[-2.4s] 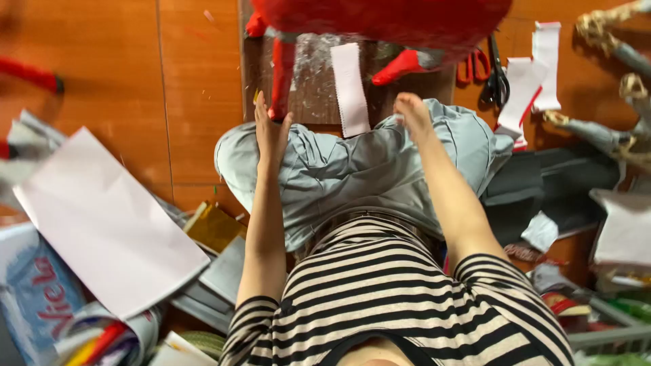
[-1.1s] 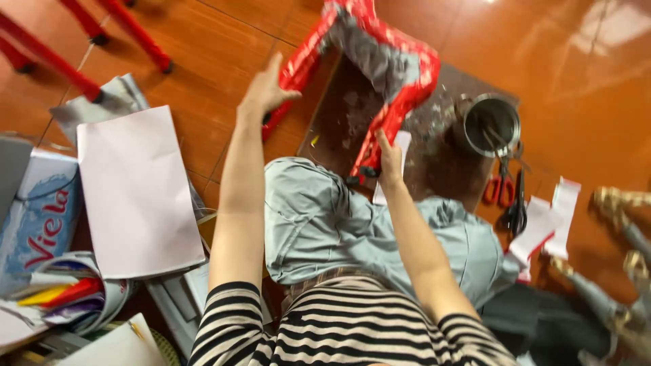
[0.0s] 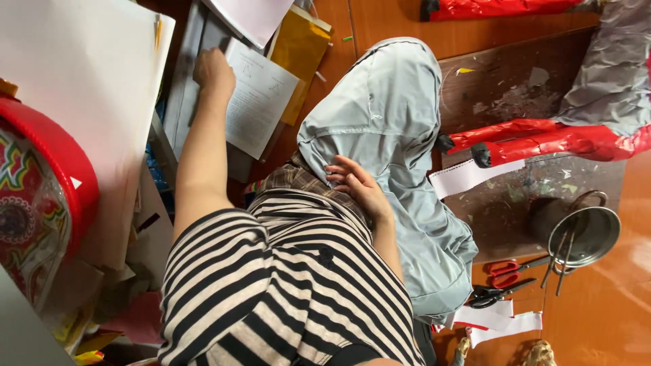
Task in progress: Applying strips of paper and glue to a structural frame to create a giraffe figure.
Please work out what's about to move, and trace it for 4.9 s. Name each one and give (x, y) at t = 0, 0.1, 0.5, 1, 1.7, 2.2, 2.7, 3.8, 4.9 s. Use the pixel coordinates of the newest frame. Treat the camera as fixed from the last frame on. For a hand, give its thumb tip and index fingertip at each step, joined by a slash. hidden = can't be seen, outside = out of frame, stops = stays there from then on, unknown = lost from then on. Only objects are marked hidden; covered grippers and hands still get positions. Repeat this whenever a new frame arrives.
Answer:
printed booklet: (256, 98) (254, 97) (263, 98) (423, 138) (463, 109) (473, 125) (350, 58) outside outside
torn printed page: hidden hidden hidden hidden hidden hidden (413, 187) (508, 242) (508, 280)
left hand: (233, 70)/(226, 65) (225, 72)/(207, 55) (272, 78)/(273, 71) (389, 102)/(388, 95) (402, 53)/(407, 55) (397, 78)/(402, 78) (299, 22)/(301, 20) (517, 219)/(519, 217) (466, 31)/(493, 33)
right hand: (346, 175)/(335, 159) (346, 173)/(336, 156) (357, 179)/(348, 160) (439, 116)/(460, 95) (427, 119)/(436, 108) (387, 151)/(386, 123) (410, 231)/(402, 204) (548, 261)/(583, 264) (542, 322)/(543, 322)

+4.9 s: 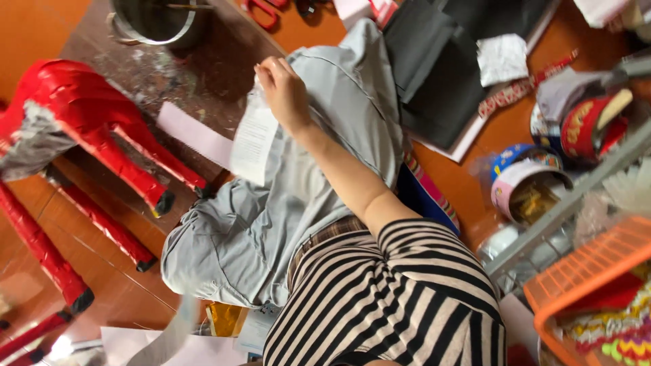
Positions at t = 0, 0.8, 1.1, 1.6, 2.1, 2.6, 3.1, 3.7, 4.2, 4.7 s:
torn printed page: (254, 137) (225, 250) (224, 244) (226, 230) (201, 217) (219, 145) (203, 216) (199, 237) (200, 204) (207, 206)
left hand: (143, 351)/(126, 344) (202, 233)/(196, 232) (198, 240)/(148, 226) (198, 230)/(189, 226) (209, 236)/(199, 232) outside/(159, 363) (229, 218)/(220, 214) (186, 226)/(163, 229) (220, 213)/(185, 202) (212, 216)/(184, 199)
right hand: (257, 74)/(256, 73) (203, 231)/(193, 215) (205, 210)/(195, 207) (208, 205)/(211, 204) (199, 182)/(203, 183) (216, 112)/(220, 112) (197, 217)/(183, 213) (214, 247)/(201, 249) (196, 205)/(198, 203) (209, 195)/(192, 185)

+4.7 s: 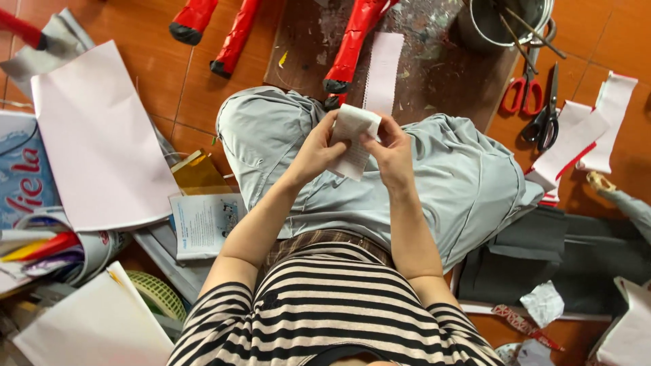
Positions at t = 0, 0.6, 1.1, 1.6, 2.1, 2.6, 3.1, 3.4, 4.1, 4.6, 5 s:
red paper giraffe figure: (351, 30) (351, 30) outside (307, 10) (321, 52) (315, 49) (302, 27) outside outside stops
torn printed page: (353, 137) (294, 113) (265, 118) (268, 90) (345, 97) hidden hidden hidden hidden hidden hidden
long red-and-white serrated paper strip: (568, 147) (568, 147) (568, 147) (568, 147) (568, 147) (568, 147) (568, 147) (568, 147) (568, 147) (623, 169) outside
left hand: (345, 146)/(351, 114) (295, 124)/(293, 100) (263, 115)/(253, 97) (249, 101)/(255, 87) (337, 97)/(343, 80) (334, 97)/(332, 96) (257, 80)/(240, 55) (159, 62)/(121, 46) (360, 158)/(364, 167) (368, 194)/(372, 196) (386, 181)/(390, 181)
right hand: (365, 136)/(369, 116) (380, 101)/(365, 78) (308, 43)/(297, 8) (452, 116)/(445, 85) (416, 145)/(417, 111) (412, 143)/(412, 111) (418, 128)/(420, 94) (380, 59)/(404, 10) (412, 107)/(413, 95) (575, 186)/(576, 177) (648, 202)/outside

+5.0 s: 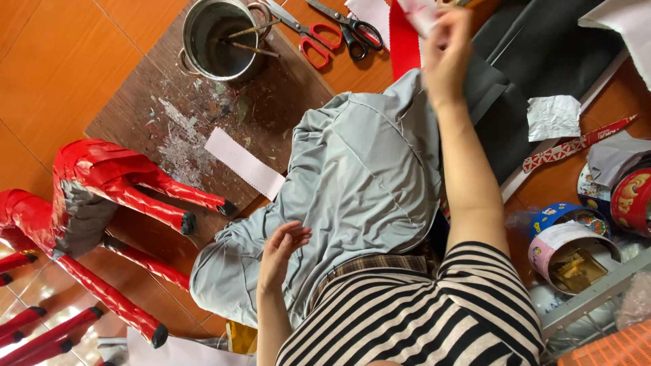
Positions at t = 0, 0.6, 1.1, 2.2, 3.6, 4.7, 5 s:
long red-and-white serrated paper strip: (419, 20) (255, 270) outside hidden outside outside outside
left hand: (290, 233)/(300, 222) (276, 214)/(303, 202) (299, 248)/(308, 230) (200, 276)/(243, 214) (228, 240)/(259, 215) (211, 270)/(248, 207) (257, 227)/(250, 200)
right hand: (430, 30)/(432, 28) (319, 299)/(311, 297) (291, 148)/(267, 158) (273, 245)/(239, 215) (274, 293)/(254, 307) (249, 231)/(240, 232) (246, 224)/(240, 225)

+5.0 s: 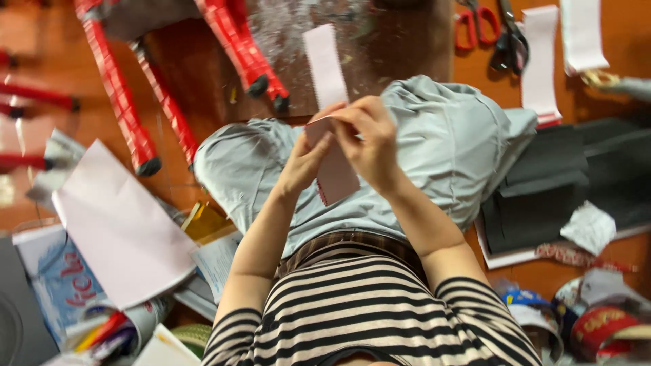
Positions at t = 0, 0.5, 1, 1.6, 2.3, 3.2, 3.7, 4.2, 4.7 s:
long red-and-white serrated paper strip: (332, 161) (323, 147) (317, 138) (294, 156) (310, 165) (311, 135) (265, 155) (290, 148) (307, 150)
red-handled scissors: (475, 22) (483, 12) (530, 13) (391, 187) (382, 174) (326, 191) (326, 191) (318, 197) (316, 203)
left hand: (332, 132)/(340, 106) (319, 133)/(314, 108) (297, 114)/(299, 107) (308, 138)/(305, 116) (325, 164)/(332, 144) (332, 145)/(339, 110) (316, 114)/(345, 122) (305, 131)/(340, 129) (322, 145)/(332, 135)
right hand: (334, 120)/(333, 115) (477, 29)/(484, 14) (510, 38)/(538, 0) (412, 211)/(382, 197) (384, 188)/(371, 182) (344, 196)/(327, 184) (341, 190)/(325, 181) (341, 200)/(321, 186) (339, 205)/(319, 193)

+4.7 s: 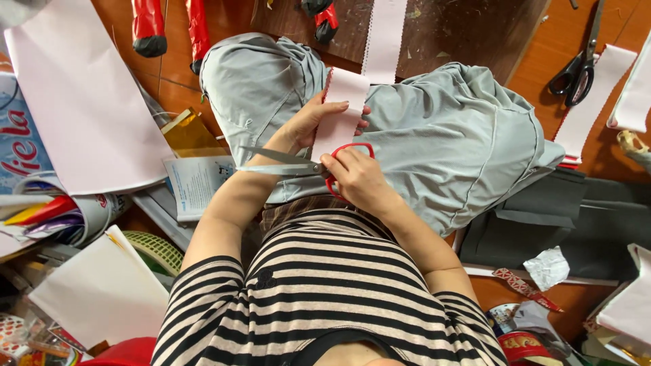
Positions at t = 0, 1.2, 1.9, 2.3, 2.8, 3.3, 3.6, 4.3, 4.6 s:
long red-and-white serrated paper strip: (340, 114) (355, 143) (340, 129) (335, 118) outside (622, 47) stops
red-handled scissors: (318, 168) (422, 186) (432, 122) (462, 17) outside stops
left hand: (346, 103)/(359, 94) (347, 139)/(367, 125) (338, 117)/(346, 119) (343, 75)/(367, 69) (363, 124)/(366, 111) (364, 113)/(366, 102) (408, 97)/(428, 62) (391, 49)/(399, 48) (393, 52)/(399, 49)
right hand: (339, 175)/(325, 157) (423, 198)/(373, 188) (407, 114)/(400, 125) (421, 51)/(428, 29) (591, 58)/(600, 47) outside (431, 94)/(428, 87) (571, 36)/outside (519, 22)/(510, 14)

